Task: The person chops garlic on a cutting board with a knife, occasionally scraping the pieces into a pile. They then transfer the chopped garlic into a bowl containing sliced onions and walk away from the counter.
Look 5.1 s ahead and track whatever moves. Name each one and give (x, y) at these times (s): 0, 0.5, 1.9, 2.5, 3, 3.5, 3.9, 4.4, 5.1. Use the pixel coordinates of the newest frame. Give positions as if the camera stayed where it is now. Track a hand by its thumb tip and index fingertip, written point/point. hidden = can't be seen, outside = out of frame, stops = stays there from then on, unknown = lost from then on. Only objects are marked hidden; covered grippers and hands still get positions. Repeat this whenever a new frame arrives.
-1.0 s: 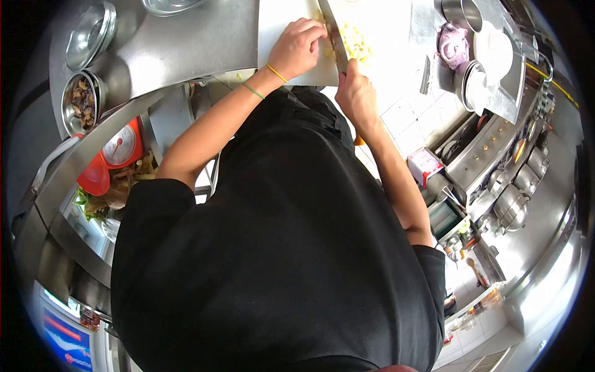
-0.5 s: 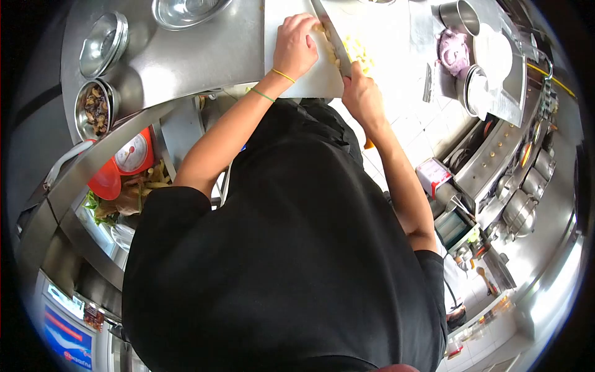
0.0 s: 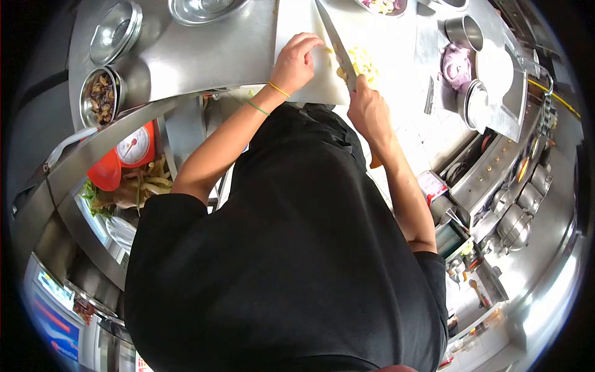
chef's knife with orange handle: (352, 84) (373, 77) (447, 128) (403, 132) (400, 125) (485, 105) (463, 110) (382, 134) (448, 139)
pile of chopped garlic: (360, 64) (360, 64) (360, 64) (365, 78) (380, 74) (419, 3) outside stops
left hand: (304, 50)/(320, 39) (331, 91)/(363, 70) (336, 53)/(339, 28) (372, 67)/(368, 45) (388, 75)/(390, 62) (427, 5)/outside outside (342, 84)/(349, 77) outside
right hand: (354, 91)/(360, 86) (360, 80)/(362, 77) (410, 120)/(408, 101) (379, 126)/(377, 124) (367, 114)/(367, 117) (410, 60)/(410, 62) (423, 105)/(421, 103) (364, 136)/(360, 134) (414, 111)/(410, 105)

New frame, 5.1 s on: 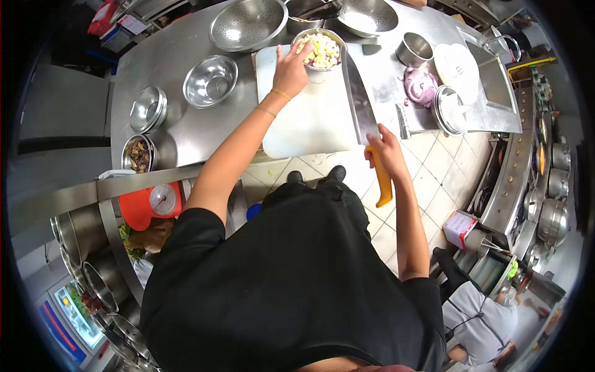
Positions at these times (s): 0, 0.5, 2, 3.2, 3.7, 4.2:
chef's knife with orange handle: (366, 126) (407, 89) (372, 166) hidden hidden hidden
left hand: (302, 64)/(312, 42) (351, 79)/(374, 63) (306, 354)/(299, 353) unknown
right hand: (369, 132)/(369, 130) (401, 114)/(404, 96) (339, 262)/(328, 264) unknown

